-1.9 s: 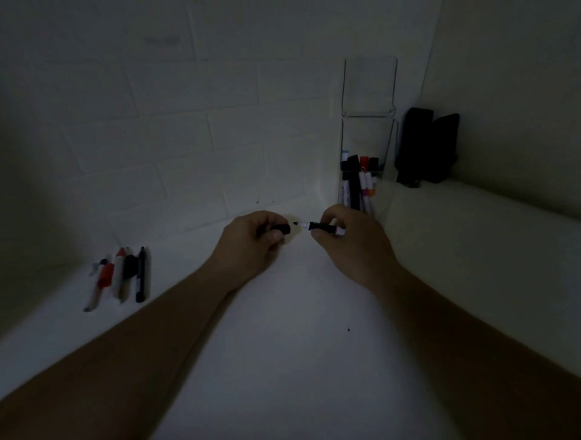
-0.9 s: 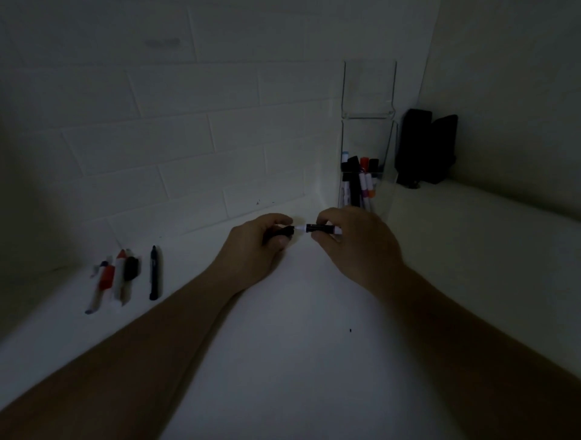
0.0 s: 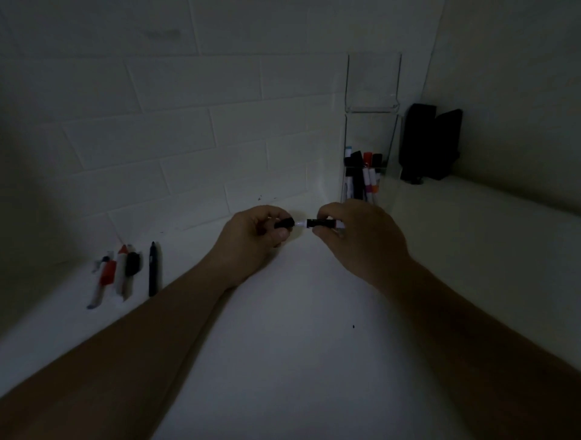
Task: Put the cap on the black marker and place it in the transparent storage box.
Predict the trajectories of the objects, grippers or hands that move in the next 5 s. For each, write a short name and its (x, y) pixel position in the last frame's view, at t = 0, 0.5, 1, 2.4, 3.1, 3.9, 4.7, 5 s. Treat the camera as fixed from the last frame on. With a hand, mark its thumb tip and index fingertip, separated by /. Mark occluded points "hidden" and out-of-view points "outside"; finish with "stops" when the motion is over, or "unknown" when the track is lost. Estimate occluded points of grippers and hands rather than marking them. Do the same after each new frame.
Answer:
all-black marker: (153, 269) (153, 269) (153, 269) hidden (193, 249) (315, 228) (324, 224) (319, 231)
black marker cap: (133, 263) (133, 263) (133, 263) hidden (122, 267) (230, 253) (279, 223) (275, 223)
left hand: (284, 233)/(290, 223) (290, 233)/(294, 223) (287, 228)/(294, 221) (261, 242)/(270, 237) (133, 234)/(147, 228) (239, 258)/(239, 248) (274, 229)/(281, 215) (272, 229)/(284, 224)
right hand: (314, 226)/(320, 225) (310, 230)/(315, 231) (306, 231)/(303, 231) (332, 206)/(314, 186) (215, 256)/(217, 253) (322, 229)/(307, 219) (325, 222)/(317, 224) (316, 228)/(310, 231)

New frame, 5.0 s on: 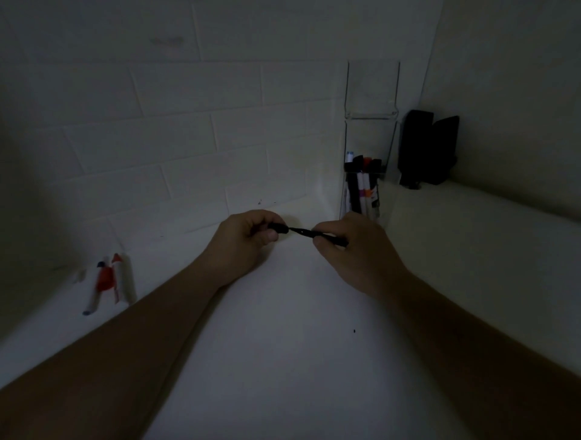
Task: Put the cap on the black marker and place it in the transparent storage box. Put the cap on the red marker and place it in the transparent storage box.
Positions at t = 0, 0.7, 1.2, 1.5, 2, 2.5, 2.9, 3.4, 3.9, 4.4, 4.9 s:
all-black marker: (321, 236) (318, 239) (405, 127) (379, 179) hidden hidden hidden hidden hidden hidden hidden
black marker cap: (277, 228) (290, 237) (428, 80) (380, 165) hidden hidden hidden hidden hidden hidden hidden
red marker with white barrel: (120, 278) (120, 278) (120, 278) (120, 278) (120, 278) (120, 278) (192, 261) (290, 243) (330, 219) (318, 235) (316, 240)
red marker cap: (106, 278) (106, 278) (106, 278) (106, 278) (106, 278) (106, 278) (106, 278) (190, 242) (268, 209) (278, 230) (279, 231)
left hand: (273, 234)/(285, 229) (299, 242)/(307, 235) (317, 249)/(319, 245) (318, 252)/(316, 259) (295, 257)/(296, 255) (99, 232)/(106, 230) (119, 265)/(122, 251) (139, 217)/(147, 222) (266, 213)/(274, 213) (276, 231)/(284, 227) (276, 236)/(282, 227)
right hand: (317, 233)/(311, 236) (313, 237)/(307, 237) (405, 114)/(441, 55) (386, 163)/(382, 163) (355, 214)/(342, 190) (115, 302)/(106, 278) (184, 264)/(182, 245) (287, 257)/(279, 260) (329, 226)/(333, 224) (311, 233)/(309, 223) (307, 241)/(304, 233)

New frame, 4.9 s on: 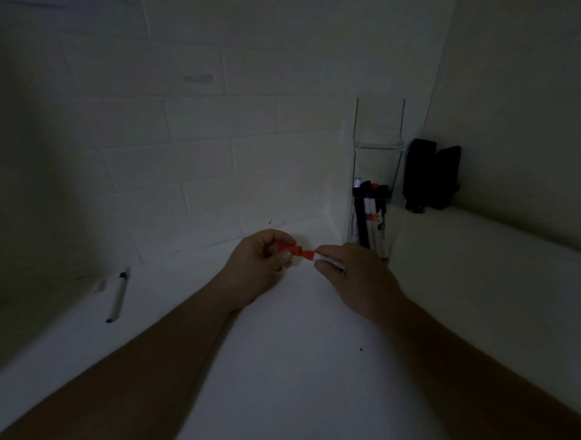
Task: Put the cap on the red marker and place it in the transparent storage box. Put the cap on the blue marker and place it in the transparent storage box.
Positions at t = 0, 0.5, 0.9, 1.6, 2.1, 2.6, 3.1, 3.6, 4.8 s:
red marker with white barrel: (324, 259) (321, 259) (326, 257) (399, 162) (381, 223) stops
red marker cap: (290, 249) (295, 253) (309, 245) (401, 133) (380, 200) (378, 204) stops
blue marker with white barrel: (116, 298) (116, 298) (116, 298) (116, 298) (116, 298) (116, 298) (160, 280) (329, 253) (328, 264)
clear marker cap: (100, 285) (100, 285) (100, 285) (100, 285) (100, 285) (100, 285) (136, 270) (171, 255) (302, 263)
left hand: (287, 254)/(292, 246) (298, 256)/(304, 249) (299, 243)/(306, 245) (313, 258)/(315, 276) (316, 263)/(318, 280) (129, 231)/(148, 229) (100, 271)/(104, 273) (170, 255)/(180, 255) (305, 264)/(306, 264)
right hand: (316, 260)/(313, 252) (313, 254)/(315, 257) (319, 251)/(315, 262) (397, 155)/(408, 114) (388, 200)/(384, 187) (211, 269)/(199, 258) (152, 293)/(164, 293) (332, 262)/(321, 247) (318, 263)/(320, 267)

